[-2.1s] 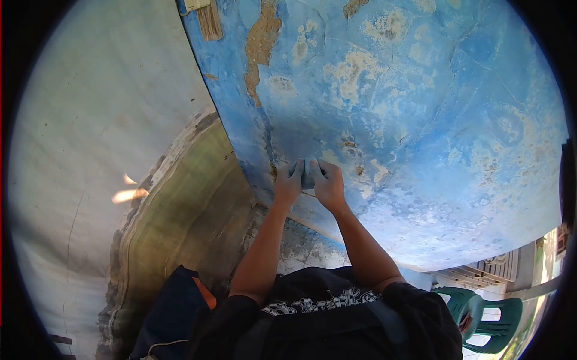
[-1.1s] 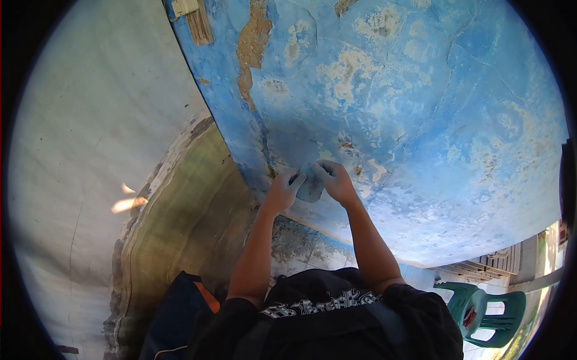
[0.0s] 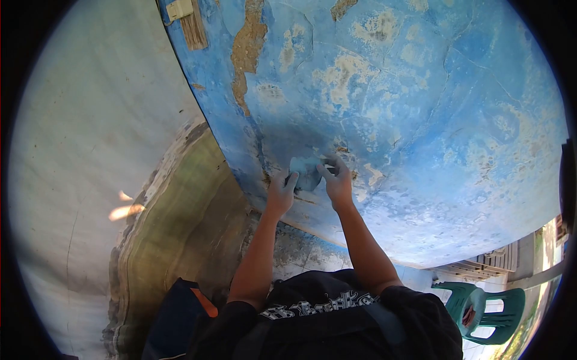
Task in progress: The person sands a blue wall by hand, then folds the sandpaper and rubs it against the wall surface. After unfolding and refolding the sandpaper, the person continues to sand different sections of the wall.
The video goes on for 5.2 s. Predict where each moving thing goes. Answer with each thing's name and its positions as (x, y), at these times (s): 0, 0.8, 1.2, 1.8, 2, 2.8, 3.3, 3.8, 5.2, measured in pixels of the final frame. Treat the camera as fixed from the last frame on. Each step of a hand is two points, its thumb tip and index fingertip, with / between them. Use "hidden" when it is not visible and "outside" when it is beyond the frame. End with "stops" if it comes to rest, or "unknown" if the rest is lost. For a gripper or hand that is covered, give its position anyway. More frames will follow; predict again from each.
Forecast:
blue-gray sandpaper sheet: (307, 173) (311, 177) (312, 183) (302, 165) (300, 165) (314, 152) (369, 115) (430, 119) outside
left hand: (296, 172)/(297, 175) (292, 160)/(296, 167) (303, 159)/(311, 170) (288, 153)/(293, 163) (284, 152)/(289, 158) (301, 158)/(301, 160) (345, 131)/(357, 99) (383, 115)/(405, 96) outside
right hand: (323, 160)/(321, 158) (312, 165)/(310, 174) (311, 161)/(310, 179) (303, 154)/(307, 169) (305, 151)/(308, 169) (303, 158)/(303, 147) (371, 121)/(358, 113) (420, 122)/(432, 106) outside

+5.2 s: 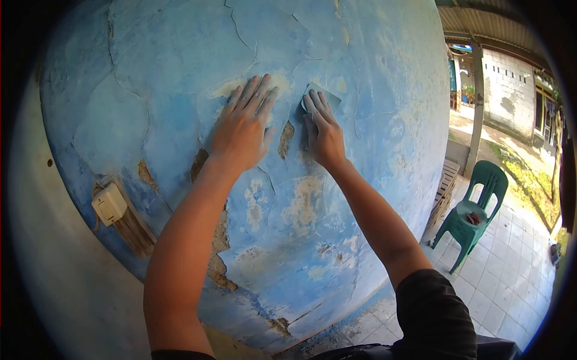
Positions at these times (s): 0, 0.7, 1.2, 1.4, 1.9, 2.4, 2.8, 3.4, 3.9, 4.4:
blue-gray sandpaper sheet: (321, 100) (338, 101) (351, 88) (358, 84) (344, 103) (354, 94) (364, 83) (356, 86) (352, 91) (343, 100)
left hand: (270, 127)/(274, 88) (284, 103)/(283, 79) (314, 127)/(319, 100) (316, 131)/(323, 102) (319, 133)/(323, 105) (316, 138)/(316, 110) (316, 139)/(318, 110) (321, 124)/(324, 97) (318, 105)/(326, 75) (317, 107)/(324, 78)
right hand: (309, 115)/(307, 95) (334, 118)/(329, 99) (342, 102)/(341, 84) (351, 97)/(350, 79) (337, 120)/(332, 101) (350, 108)/(346, 92) (349, 100)/(348, 82) (345, 104)/(342, 87) (352, 105)/(345, 90) (342, 114)/(337, 99)

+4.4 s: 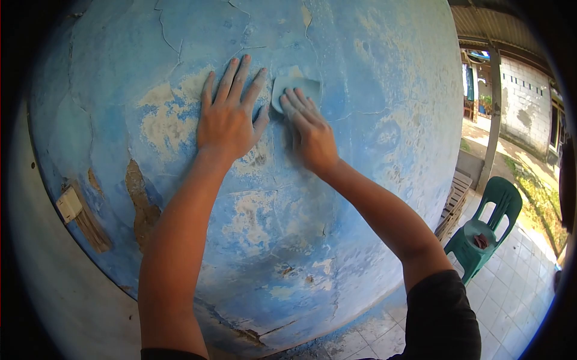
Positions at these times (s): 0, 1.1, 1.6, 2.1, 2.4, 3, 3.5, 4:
blue-gray sandpaper sheet: (296, 95) (311, 81) (303, 85) (314, 81) (301, 94) (298, 101) (319, 77) (305, 89)
right hand: (296, 114)/(287, 95) (312, 100)/(302, 81) (298, 107)/(292, 88) (309, 102)/(306, 84) (300, 110)/(296, 92) (297, 120)/(289, 100) (312, 96)/(312, 74) (319, 102)/(306, 83)

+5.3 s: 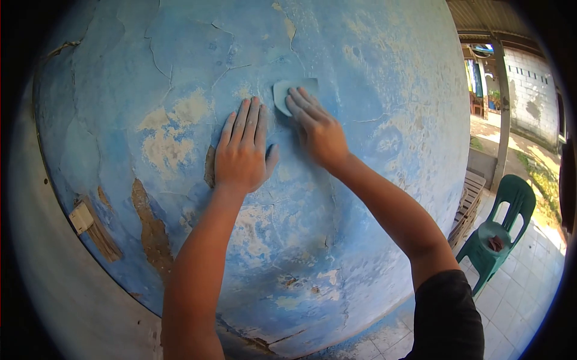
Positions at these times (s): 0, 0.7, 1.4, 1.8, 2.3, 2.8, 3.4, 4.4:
blue-gray sandpaper sheet: (295, 95) (320, 79) (303, 86) (291, 101) (312, 83) (287, 99) (294, 83) (293, 108)
left hand: (269, 147)/(263, 109) (250, 161)/(258, 124) unknown
right hand: (299, 116)/(288, 99) (314, 100)/(307, 83) (308, 104)/(300, 87) (301, 119)/(286, 107) (321, 98)/(311, 84) (299, 116)/(285, 101) (301, 108)/(290, 89) (290, 127)/(281, 109)

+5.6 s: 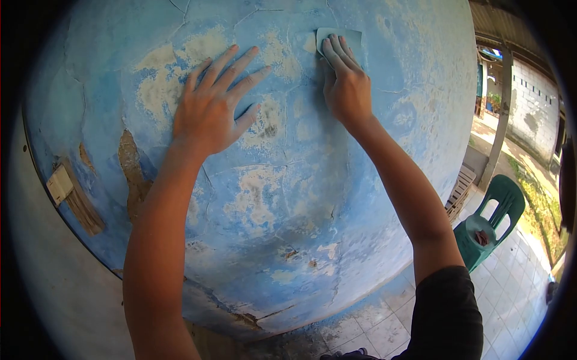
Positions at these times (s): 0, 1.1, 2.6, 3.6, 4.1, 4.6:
blue-gray sandpaper sheet: (338, 44) (321, 56) (321, 24) (324, 28) (333, 18) (330, 18)
left hand: (251, 103)/(267, 70) (262, 77)/(268, 44) (261, 80)/(265, 49) (258, 80)/(264, 53) (260, 87)/(265, 59) (279, 85)/(277, 47)
right hand: (330, 60)/(322, 41) (323, 77)/(308, 60) (325, 50)/(311, 29) (332, 50)/(318, 25) (343, 41)/(328, 18) (342, 43)/(326, 23)

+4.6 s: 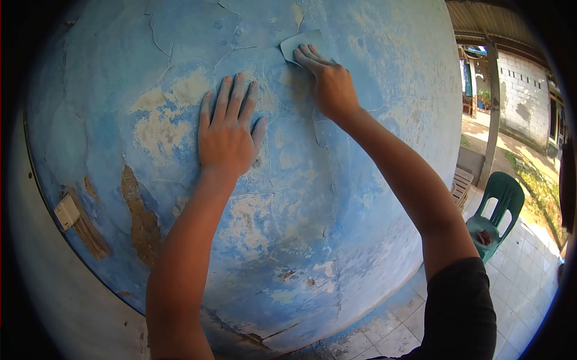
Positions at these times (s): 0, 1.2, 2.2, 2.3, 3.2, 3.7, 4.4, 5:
blue-gray sandpaper sheet: (302, 48) (291, 92) (292, 58) (290, 97) (292, 43) (289, 46) (284, 97) (290, 124)
right hand: (316, 71)/(299, 53) (299, 111)/(285, 93) (303, 80)/(285, 59) (304, 119)/(285, 101) (302, 64)/(289, 44) (298, 67)/(287, 47) (295, 119)/(281, 96) (298, 137)/(284, 116)

